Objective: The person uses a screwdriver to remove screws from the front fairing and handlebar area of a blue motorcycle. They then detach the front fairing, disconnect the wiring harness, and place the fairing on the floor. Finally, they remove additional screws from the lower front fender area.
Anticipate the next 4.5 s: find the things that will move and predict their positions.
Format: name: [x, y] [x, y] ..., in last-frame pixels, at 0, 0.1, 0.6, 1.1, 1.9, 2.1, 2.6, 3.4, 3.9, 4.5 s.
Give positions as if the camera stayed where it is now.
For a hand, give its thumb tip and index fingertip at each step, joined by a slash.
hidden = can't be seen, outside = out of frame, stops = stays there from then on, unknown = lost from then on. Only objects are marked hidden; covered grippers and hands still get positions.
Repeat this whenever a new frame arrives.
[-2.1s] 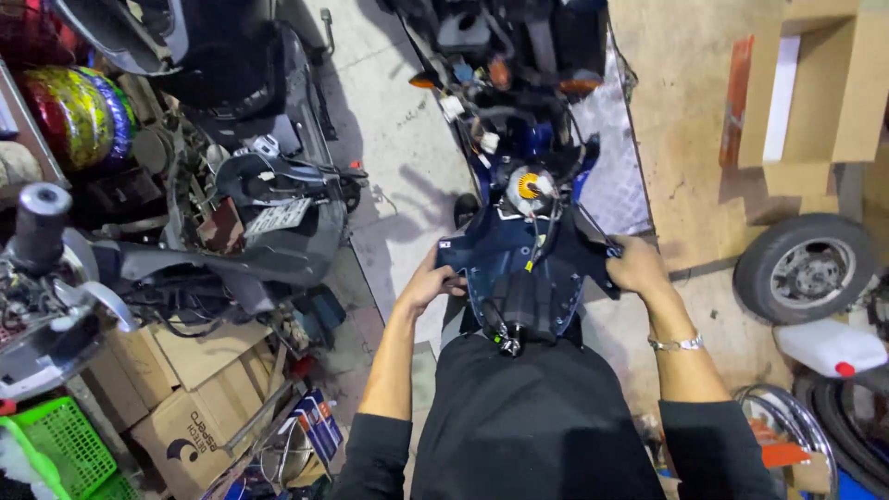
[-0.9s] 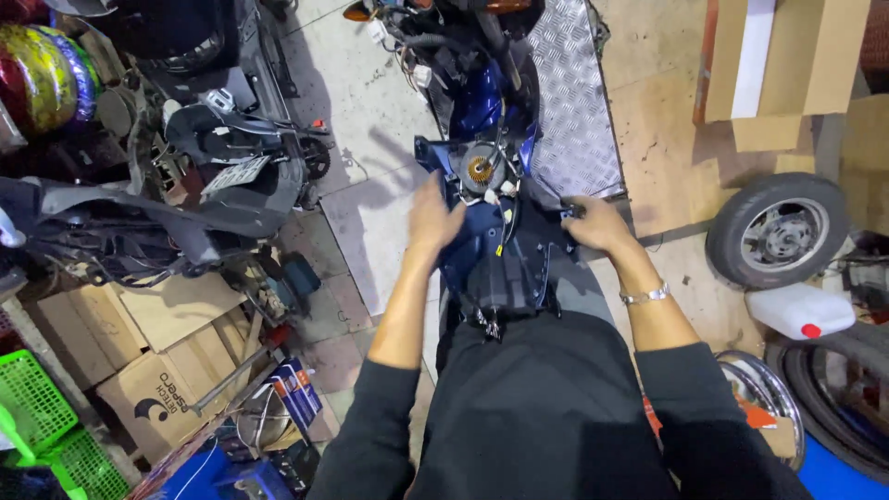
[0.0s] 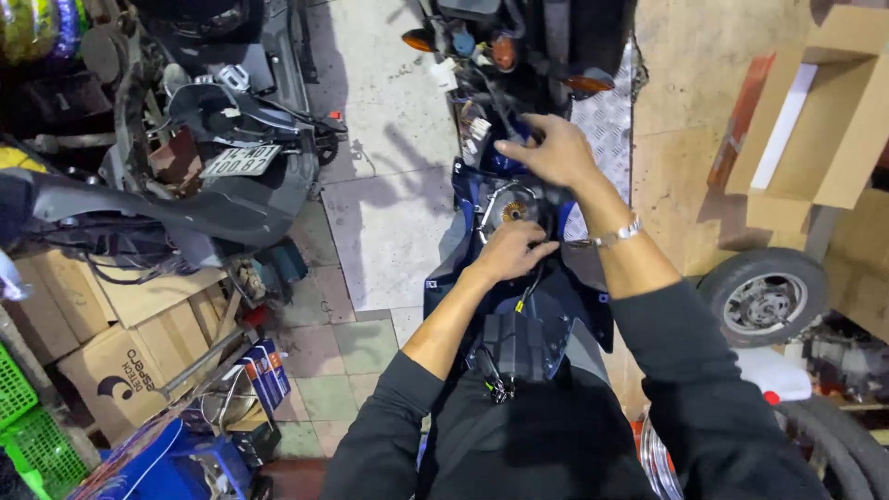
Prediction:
blue front fairing with headlight: [517, 285] [512, 280] [494, 277] [519, 287] [518, 401] [491, 447] [630, 419] outside outside outside
red-handled screwdriver: hidden hidden hidden [675, 278] [606, 365] [591, 384] [707, 381] outside outside outside
left hand: [555, 248]/[544, 244] [552, 244]/[542, 239] [416, 186]/[417, 165] [460, 289]/[455, 255] [444, 404]/[419, 346] [447, 456]/[403, 393] [541, 380]/[518, 351] [729, 164]/[697, 140] [726, 95]/[700, 78] outside
right hand: [502, 148]/[517, 128] [494, 138]/[508, 124] [452, 204]/[452, 194] [586, 266]/[595, 238] [579, 358]/[559, 319] [562, 381]/[546, 346] [672, 361]/[665, 339] outside/[876, 136] outside outside

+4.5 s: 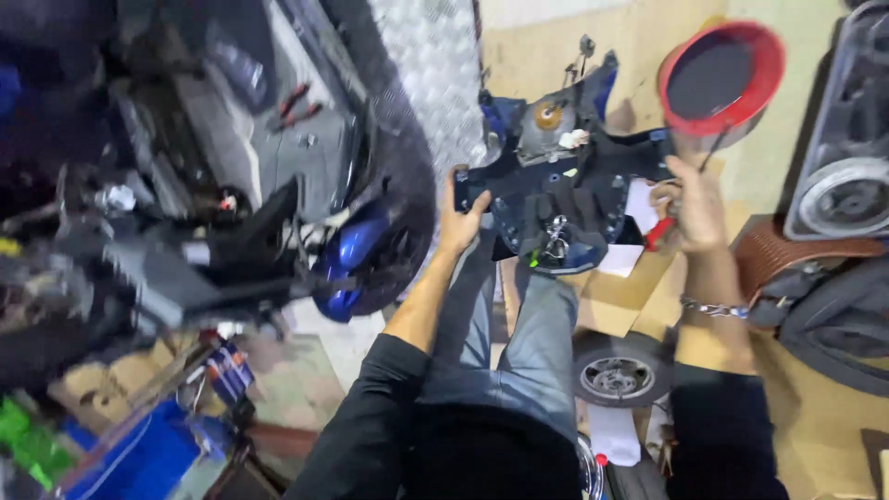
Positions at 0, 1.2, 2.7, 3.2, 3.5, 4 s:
blue front fairing with headlight: [558, 178] outside outside outside hidden hidden
red-handled screwdriver: [672, 215] [605, 42] outside outside [181, 34] [314, 170]
left hand: [489, 190]/[462, 167] outside outside [280, 114]/[291, 110] [282, 141]/[298, 136] [325, 226]/[330, 235]
right hand: [668, 155]/[666, 168] outside outside outside outside [311, 163]/[324, 166]

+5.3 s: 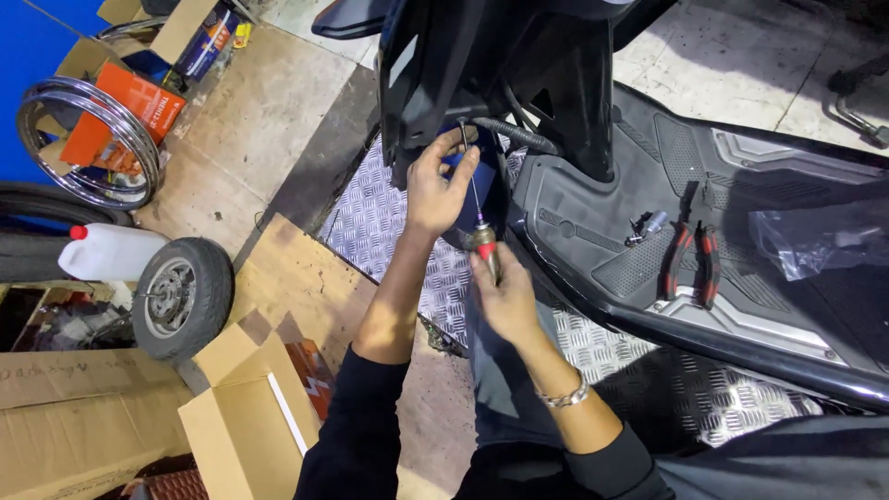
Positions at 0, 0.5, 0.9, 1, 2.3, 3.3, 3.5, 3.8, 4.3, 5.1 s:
red-handled screwdriver: [485, 239] [489, 245] [495, 248] [493, 246] [503, 243] [493, 251] [499, 248] [509, 243] [551, 306] [600, 404]
left hand: [477, 152]/[468, 132] [502, 324]/[482, 310] [487, 312]/[493, 297] [486, 311]/[498, 295] [506, 287]/[516, 279] [488, 271]/[507, 274] [477, 239]/[484, 236] [470, 131]/[473, 133] [460, 127]/[459, 128] [404, 252]/[404, 249]
right hand: [477, 258]/[473, 265] [467, 251]/[497, 246] [482, 203]/[476, 213] [487, 186]/[472, 201] [469, 190]/[488, 192] [466, 186]/[475, 196] [472, 189]/[481, 193] [471, 189]/[506, 196] [527, 234]/[564, 259] [589, 425]/[576, 393]

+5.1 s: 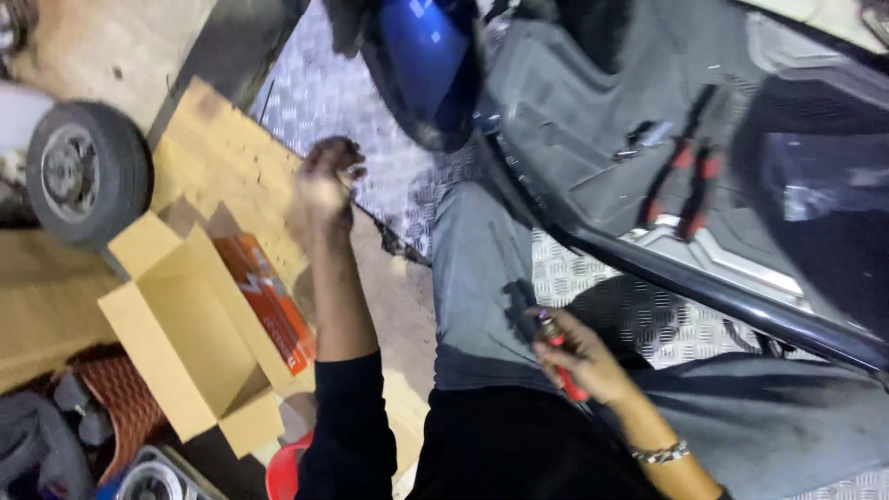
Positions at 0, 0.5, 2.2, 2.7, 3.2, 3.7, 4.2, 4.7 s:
red-handled screwdriver: [550, 331] [568, 272] [668, 365] [819, 245] [691, 47] [682, 43] [882, 73] outside
left hand: [342, 143]/[343, 138] [438, 224]/[437, 219] [506, 246]/[503, 225] [650, 154]/[653, 139] [682, 46]/[674, 9] [663, 57]/[652, 19] outside unknown
right hand: [535, 350]/[527, 317] [557, 288]/[567, 279] [680, 385]/[665, 354] [829, 272]/[836, 229] [709, 76]/[697, 56] [714, 63]/[687, 54] outside/[877, 85] outside

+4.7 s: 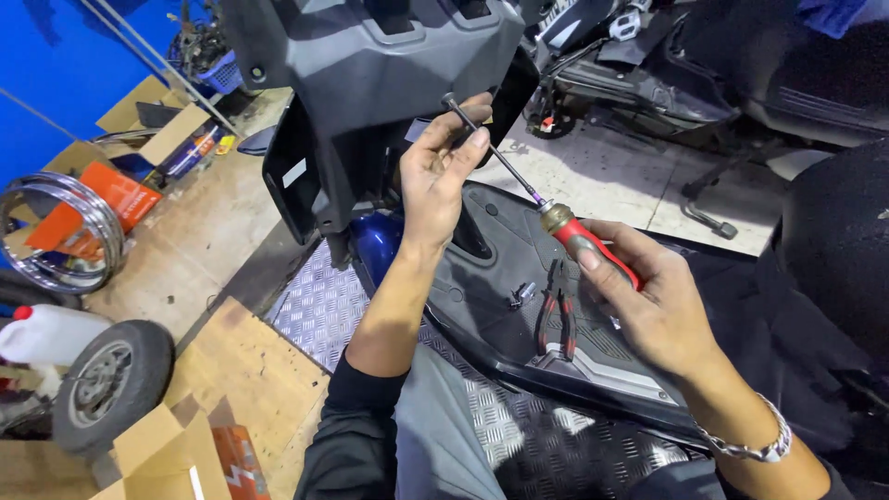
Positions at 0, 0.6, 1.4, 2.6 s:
red-handled screwdriver: [558, 221] [535, 228] [536, 235] [708, 332]
small metal screw: [449, 99] [445, 96] [446, 92] [549, 333]
left hand: [485, 134]/[487, 113] [524, 179]/[545, 188] [516, 139]/[505, 197] [575, 335]/[572, 327]
right hand: [580, 256]/[569, 238] [540, 276]/[549, 272] [531, 275]/[531, 252] [682, 355]/[736, 333]

